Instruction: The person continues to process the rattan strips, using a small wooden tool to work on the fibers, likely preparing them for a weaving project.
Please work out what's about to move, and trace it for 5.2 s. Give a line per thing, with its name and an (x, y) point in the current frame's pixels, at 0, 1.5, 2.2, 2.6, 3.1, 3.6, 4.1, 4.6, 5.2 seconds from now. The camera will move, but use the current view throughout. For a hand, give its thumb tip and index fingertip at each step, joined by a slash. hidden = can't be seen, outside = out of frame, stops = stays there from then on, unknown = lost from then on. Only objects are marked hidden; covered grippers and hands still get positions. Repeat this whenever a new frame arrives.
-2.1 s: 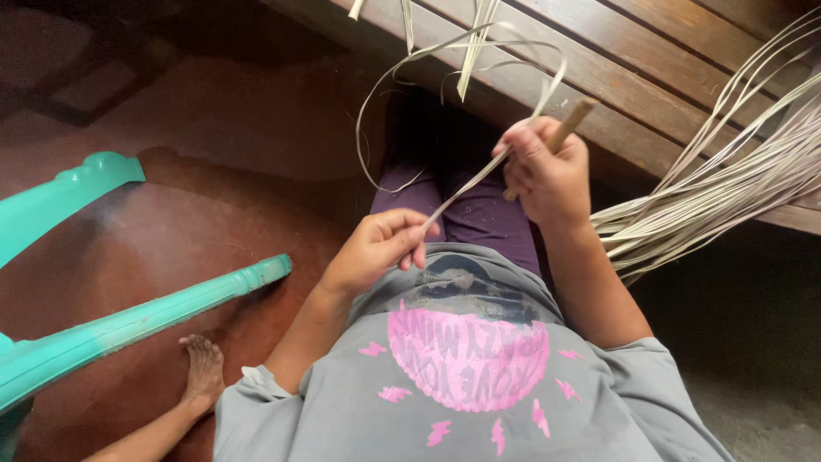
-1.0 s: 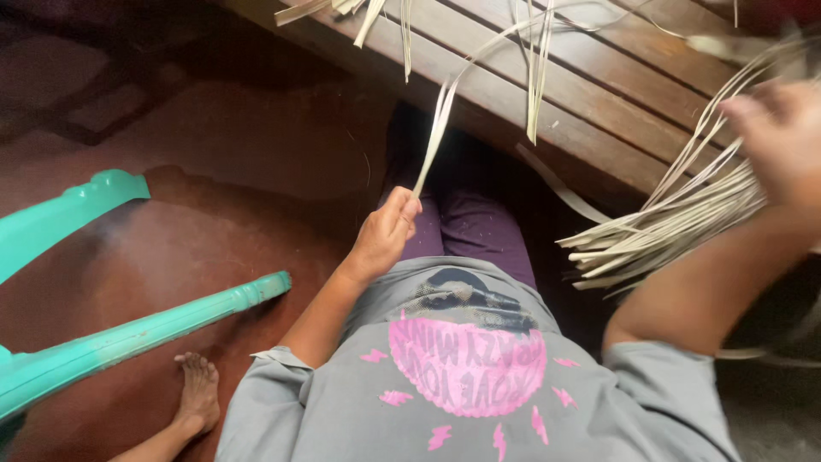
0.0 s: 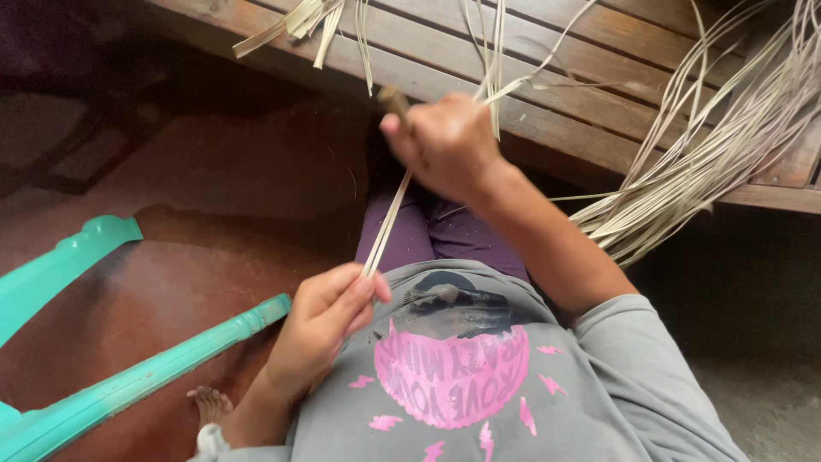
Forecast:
small wooden stick tool: (404, 115) hidden (368, 177) (392, 109) (373, 196) (417, 75) (359, 181) (373, 188) (632, 44)
long split rattan strip: (395, 205) (331, 174) (345, 181) (359, 215) (338, 185) (288, 270) (361, 180) (360, 199) (200, 239)
left hand: (366, 279)/(391, 299) (323, 190)/(329, 206) (371, 214)/(362, 246) (357, 242)/(358, 260) (372, 227)/(362, 246) (281, 298)/(281, 308) (377, 230)/(381, 239) (398, 249)/(395, 265) (110, 287)/(115, 303)
right hand: (392, 121)/(421, 140) (738, 91)/(741, 79) (352, 184)/(384, 203) (386, 108)/(410, 135) (359, 203)/(389, 220) (405, 82)/(428, 100) (364, 186)/(387, 196) (363, 197)/(392, 206) (628, 37)/(609, 67)

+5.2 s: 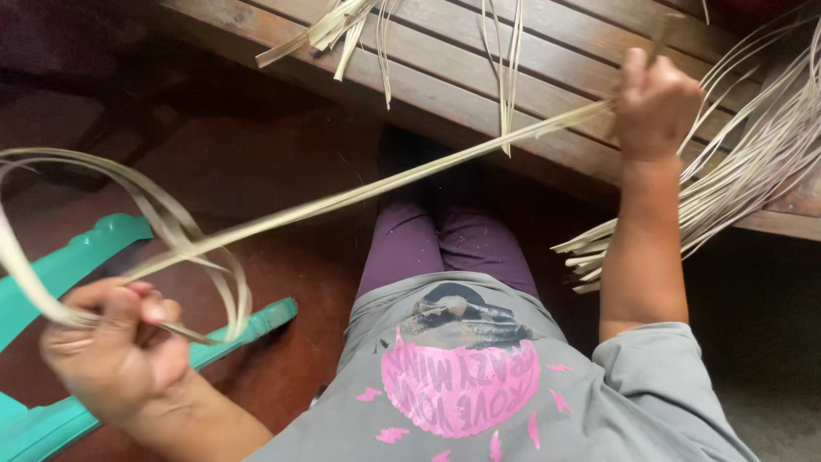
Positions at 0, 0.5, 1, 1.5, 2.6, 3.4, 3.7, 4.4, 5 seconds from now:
small wooden stick tool: (648, 62) (637, 98) (662, 97) (639, 104) (601, 182) (632, 117) (619, 137) (602, 271) (741, 264)
long split rattan strip: (218, 241) (224, 235) outside outside (506, 5) stops
small bunch of thin rattan strips: (507, 77) (507, 77) (507, 77) (507, 77) (548, 67) (516, 89) (506, 77) (547, 140) (514, 115)
left hand: (127, 285)/(130, 301) (22, 268)/(16, 276) outside (480, 66)/(467, 76) (573, 139)/(567, 139) (572, 129)/(577, 132) (569, 151)/(563, 143) (556, 105)/(549, 122) (542, 179)/(544, 189)
right hand: (644, 55)/(624, 83) (622, 101)/(611, 116) (646, 96)/(628, 108) (619, 99)/(617, 119) (586, 175)/(586, 180) (600, 112)/(597, 135) (578, 130)/(599, 148) (571, 227)/(579, 215) (662, 210)/(689, 229)

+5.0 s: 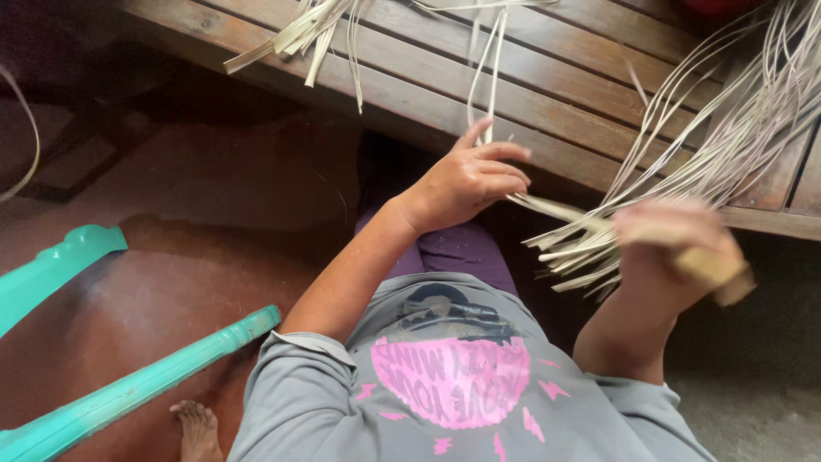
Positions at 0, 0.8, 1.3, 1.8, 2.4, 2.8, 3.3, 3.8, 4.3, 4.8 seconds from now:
small wooden stick tool: (706, 267) (640, 123) (579, 141) (596, 132) (689, 121) (513, 135) (522, 88) (622, 61) (514, 144) (555, 47)
small bunch of thin rattan strips: (485, 122) (455, 125) (445, 132) (439, 135) (415, 132) (422, 134) (435, 131) (438, 131) (504, 204) (511, 196)
left hand: (516, 184)/(519, 195) (509, 190)/(514, 191) (522, 185)/(525, 179) (514, 192)/(518, 196) (487, 168)/(488, 177) (494, 166)/(479, 177) (494, 154)/(477, 169) (479, 168)/(478, 179) (486, 148)/(480, 164) (490, 169)/(488, 186)
right hand: (630, 215)/(656, 233) (594, 108)/(596, 119) (532, 144)/(543, 160) (549, 126)/(552, 141) (663, 108)/(630, 108) (486, 137)/(516, 156) (505, 74)/(530, 108) (650, 17)/(625, 40) (482, 121)/(511, 149) (549, 18)/(552, 52)

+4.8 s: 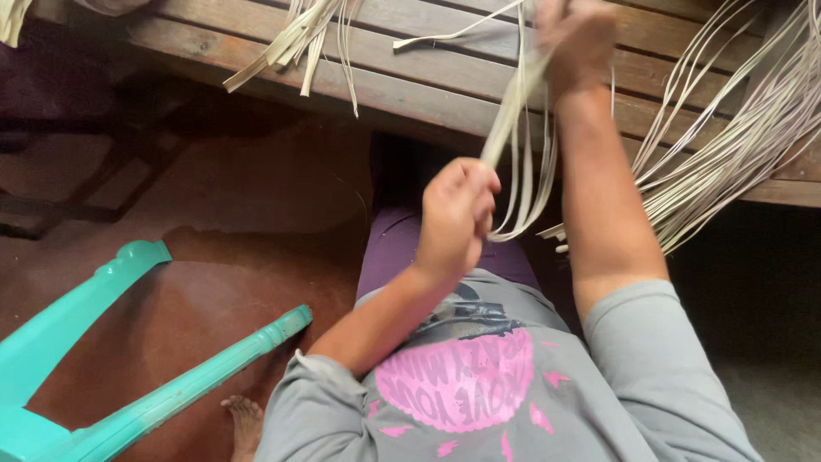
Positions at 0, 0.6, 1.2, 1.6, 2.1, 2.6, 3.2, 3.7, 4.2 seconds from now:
small wooden stick tool: (561, 26) (519, 137) (534, 171) (583, 57) (565, 105) (531, 114) (563, 104) (504, 120) (526, 107)
small bunch of thin rattan strips: (520, 193) (529, 214) (535, 221) (524, 183) (448, 179) (403, 184) (411, 188) (394, 195) (394, 185)
left hand: (488, 171)/(488, 189) (489, 156)/(491, 182) (501, 161)/(486, 185) (500, 209)/(500, 228) (471, 206)/(485, 186) (489, 197)/(489, 214) (471, 210)/(480, 210) (498, 198)/(500, 218) (480, 214)/(490, 214)
right hand: outside/(558, 31) (482, 109)/(517, 142) (482, 170)/(471, 147) (565, 29)/(571, 79) (533, 85)/(531, 136) (509, 105)/(543, 143) (536, 91)/(546, 136) (488, 117)/(520, 143) (504, 113)/(541, 150)

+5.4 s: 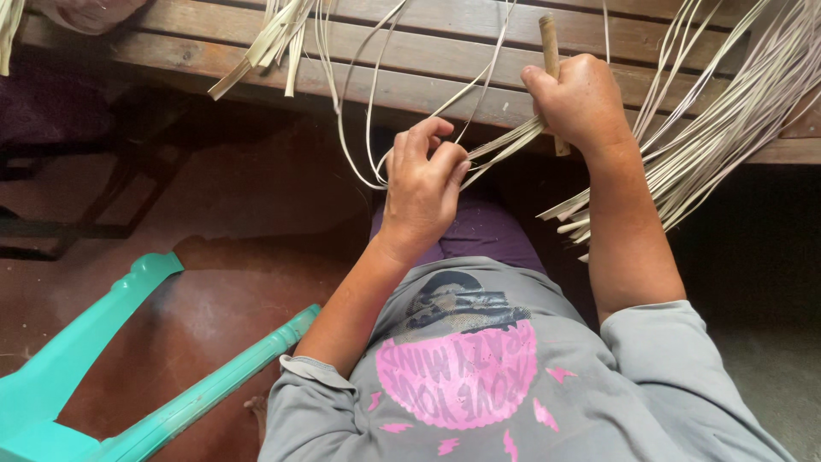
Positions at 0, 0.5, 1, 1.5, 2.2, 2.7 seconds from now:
small wooden stick tool: (554, 85) (555, 86) (549, 87) (542, 81) (617, 41) (457, 142)
small bunch of thin rattan strips: (382, 167) (379, 167) (383, 167) (382, 166) (401, 146) (397, 147)
left hand: (465, 164)/(460, 167) (473, 175)/(461, 184) (500, 177)/(471, 150) (490, 174)/(495, 172) (450, 183)/(454, 193) (447, 182)/(449, 186)
right hand: (533, 76)/(538, 116) (534, 71)/(543, 115) (521, 71)/(541, 123) (518, 72)/(543, 121) (578, 24)/(578, 70) (433, 150)/(470, 155)

